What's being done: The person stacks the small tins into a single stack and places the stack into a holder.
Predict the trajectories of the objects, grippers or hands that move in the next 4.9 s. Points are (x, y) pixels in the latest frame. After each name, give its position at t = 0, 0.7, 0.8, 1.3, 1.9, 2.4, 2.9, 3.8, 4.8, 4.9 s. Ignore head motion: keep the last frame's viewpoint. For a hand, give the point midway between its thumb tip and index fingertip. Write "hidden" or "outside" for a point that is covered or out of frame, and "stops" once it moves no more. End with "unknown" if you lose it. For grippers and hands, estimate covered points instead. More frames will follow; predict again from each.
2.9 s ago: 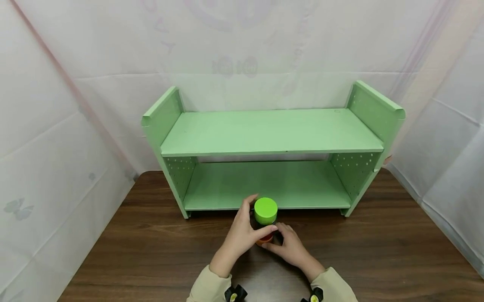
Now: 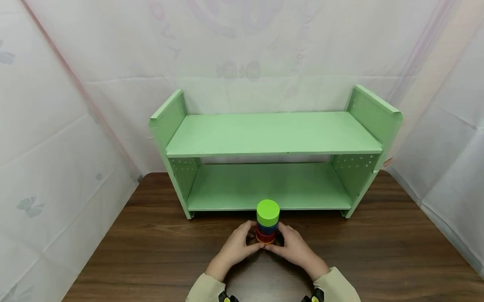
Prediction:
stack of four colored tins: (267, 222) (267, 223) (267, 223) (268, 226) (269, 233) (270, 238) (272, 243) (274, 247) (270, 241) (270, 242)
left hand: (256, 235) (256, 238) (256, 238) (257, 242) (258, 249) (259, 253) (261, 257) (264, 262) (261, 260) (261, 260)
right hand: (260, 236) (261, 239) (261, 239) (262, 244) (261, 251) (263, 254) (262, 257) (266, 262) (261, 259) (260, 259)

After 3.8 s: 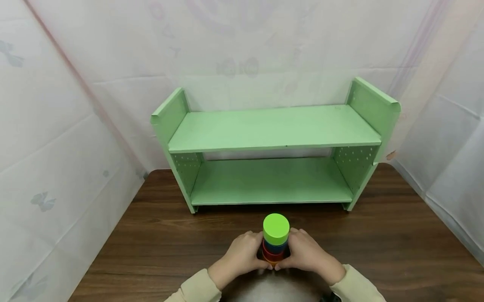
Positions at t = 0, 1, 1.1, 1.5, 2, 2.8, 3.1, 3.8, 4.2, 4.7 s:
stack of four colored tins: (275, 239) (270, 234) (270, 234) (270, 237) (270, 236) (269, 221) (268, 215) (270, 204) (267, 189) (265, 177)
left hand: (266, 254) (262, 252) (261, 252) (263, 259) (264, 259) (264, 247) (263, 240) (264, 228) (261, 215) (259, 201)
right hand: (267, 254) (261, 251) (261, 251) (262, 255) (262, 258) (266, 246) (265, 238) (266, 229) (263, 215) (262, 202)

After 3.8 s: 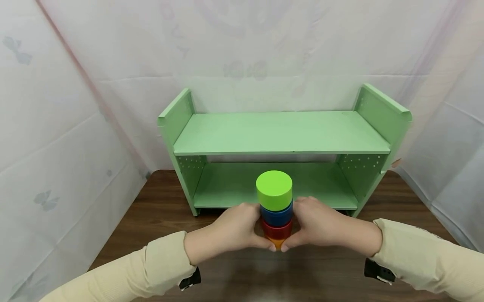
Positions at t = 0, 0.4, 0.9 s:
stack of four colored tins: (276, 210) (274, 195) (272, 183)
left hand: (269, 234) (267, 221) (265, 207)
right hand: (271, 235) (269, 221) (268, 208)

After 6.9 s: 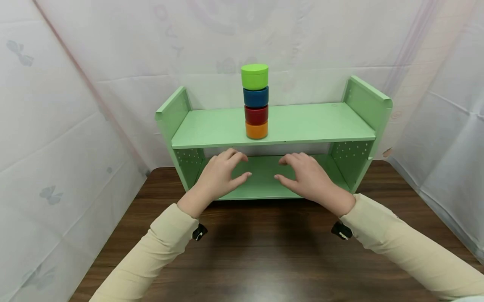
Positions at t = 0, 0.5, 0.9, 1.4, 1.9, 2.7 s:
left hand: (243, 169) (238, 180) (235, 187) (238, 197) (239, 204) (243, 213)
right hand: (272, 172) (271, 182) (271, 188) (274, 194) (275, 203) (276, 214)

